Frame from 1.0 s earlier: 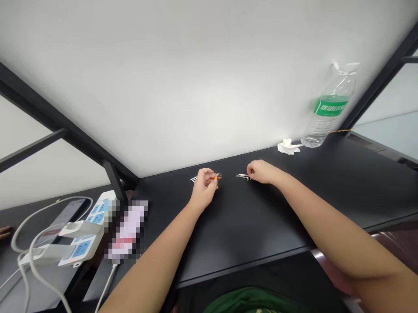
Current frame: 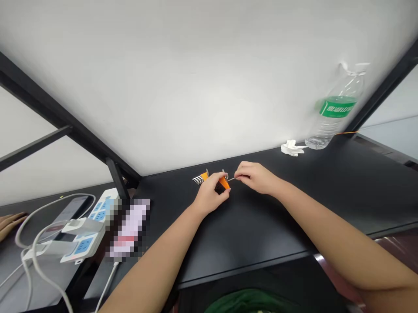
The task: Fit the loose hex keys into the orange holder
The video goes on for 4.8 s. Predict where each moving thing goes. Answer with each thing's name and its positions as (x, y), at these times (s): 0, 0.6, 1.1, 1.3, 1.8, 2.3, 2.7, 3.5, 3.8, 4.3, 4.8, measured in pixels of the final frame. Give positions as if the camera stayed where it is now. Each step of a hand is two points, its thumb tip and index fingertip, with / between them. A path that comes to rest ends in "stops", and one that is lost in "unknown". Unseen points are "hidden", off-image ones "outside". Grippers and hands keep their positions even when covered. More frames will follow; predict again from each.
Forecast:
silver hex key: hidden hidden hidden hidden hidden hidden hidden (248, 176) (246, 175) (231, 182) (230, 182)
right hand: (238, 177)/(234, 181) (234, 184)/(229, 185) (236, 179)/(235, 181) (234, 181)/(233, 181) (234, 183)/(233, 183) (234, 182)/(230, 182) (232, 183)/(234, 186) (255, 180)/(256, 180) (254, 177)/(253, 178) (236, 181)/(234, 184) (237, 181)/(234, 184)

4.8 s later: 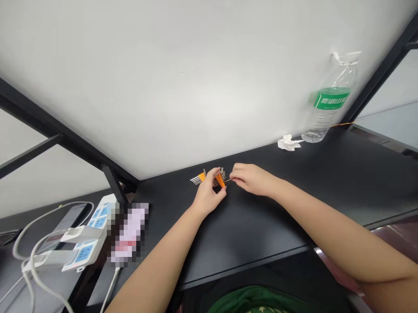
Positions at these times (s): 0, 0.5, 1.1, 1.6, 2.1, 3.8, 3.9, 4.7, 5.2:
thin silver hex key: (242, 178) (242, 178) (242, 178) (242, 178) (240, 178) (230, 183) (230, 182) hidden hidden
left hand: (224, 188)/(221, 169) (227, 190)/(224, 169) (227, 187)/(231, 180) (226, 187)/(229, 181) (227, 189)/(226, 174) stops
right hand: (234, 179)/(232, 182) (233, 184)/(229, 188) (244, 172)/(243, 174) (252, 175)/(250, 178) (249, 179)/(248, 181) (238, 181)/(237, 187) (240, 181)/(238, 186) (230, 182)/(227, 186) (242, 180)/(244, 179)

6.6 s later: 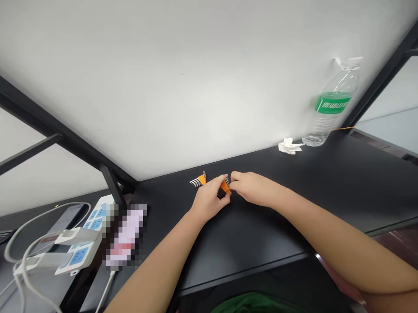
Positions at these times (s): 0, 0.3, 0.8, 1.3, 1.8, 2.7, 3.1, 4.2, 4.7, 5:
orange hex key holder: (225, 186) (223, 186) (223, 186) (224, 187) (225, 187) (249, 170) stops
orange hex key holder: (202, 179) (202, 179) (202, 179) (202, 179) (202, 179) (202, 180) (215, 188) (223, 193) stops
bunch of silver hex keys: (196, 183) (196, 183) (196, 183) (196, 183) (196, 183) (206, 187) (211, 189) (219, 197) stops
left hand: (227, 194)/(227, 176) (226, 193)/(226, 176) (226, 193)/(223, 176) (226, 195)/(227, 177) (227, 194)/(225, 175) (206, 183)/(201, 175) (220, 193)/(216, 184) (228, 200)/(228, 187) (226, 198)/(227, 191) (226, 199)/(226, 193)

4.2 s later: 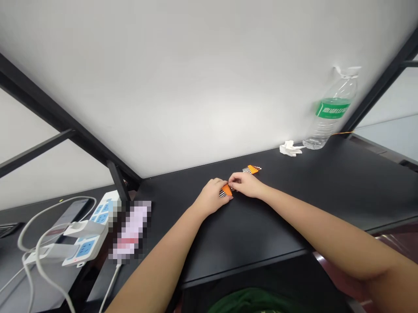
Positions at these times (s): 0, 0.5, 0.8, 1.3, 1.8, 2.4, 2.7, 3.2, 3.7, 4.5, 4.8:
bunch of silver hex keys: (223, 194) (225, 194) (225, 193) (231, 189) (231, 187) (228, 191) (229, 190) (234, 187) (235, 186) (233, 190) (233, 190)
left hand: (231, 197)/(231, 185) (229, 196)/(230, 189) (229, 197)/(229, 191) (230, 197)/(229, 190) (229, 196)/(228, 190) stops
right hand: (231, 184)/(230, 187) (235, 187)/(235, 189) (235, 188)/(236, 190) (238, 187)/(238, 188) (239, 186)/(237, 186) (236, 195)/(237, 198) (235, 193)/(237, 192) (241, 190)/(242, 188) (241, 190)/(243, 189) (238, 192)/(235, 188) (239, 192)/(236, 187)

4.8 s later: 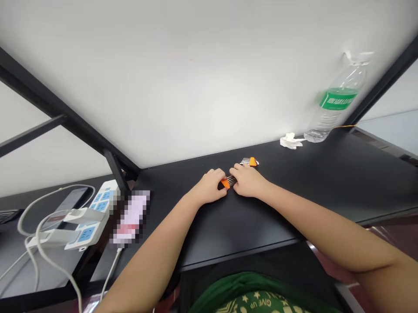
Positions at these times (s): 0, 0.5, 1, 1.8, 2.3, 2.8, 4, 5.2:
orange hex key holder: (225, 183) (226, 187) (227, 188) (224, 182) (224, 174) (224, 173) (213, 169) (223, 174)
left hand: (225, 189)/(225, 185) (231, 194)/(228, 188) (233, 193)/(232, 188) (228, 190)/(226, 180) (227, 175)/(227, 172) (225, 170)/(225, 168) (216, 166)/(214, 168) (226, 171)/(227, 166)
right hand: (237, 183)/(234, 179) (237, 184)/(234, 182) (237, 185)/(234, 181) (234, 184)/(232, 180) (229, 187)/(230, 186) (222, 186)/(224, 184) (231, 175)/(241, 182) (235, 169)/(230, 169)

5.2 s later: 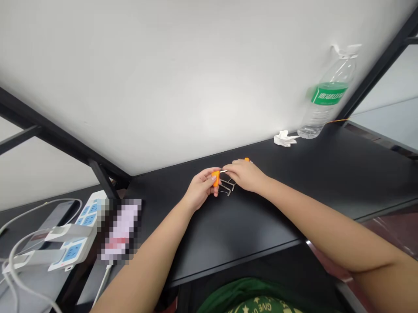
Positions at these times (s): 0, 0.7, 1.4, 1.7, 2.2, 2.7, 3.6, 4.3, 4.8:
large silver hex key: (223, 171) (221, 172) (212, 169) (208, 171) (208, 180) (207, 179) (211, 181) (208, 178) (207, 179)
silver hex key: hidden hidden hidden hidden hidden (221, 172) (217, 176) (215, 178) (214, 177)
long silver hex key: (229, 183) (229, 183) (229, 183) (229, 183) (229, 183) (229, 183) (229, 183) (223, 197) (220, 174)
left hand: (219, 176)/(220, 170) (218, 175)/(218, 173) (219, 181)/(216, 178) (219, 180)/(212, 176) (218, 178)/(214, 176) (216, 177)/(213, 177) (217, 179)/(219, 179) (215, 177)/(215, 177) (214, 177)/(215, 177)
right hand: (228, 172)/(224, 173) (226, 173)/(228, 175) (236, 169)/(236, 171) (242, 179)/(240, 181) (233, 185)/(235, 185) (233, 176)/(228, 176) (217, 177)/(224, 182) (235, 193)/(233, 193) (232, 175)/(230, 177)

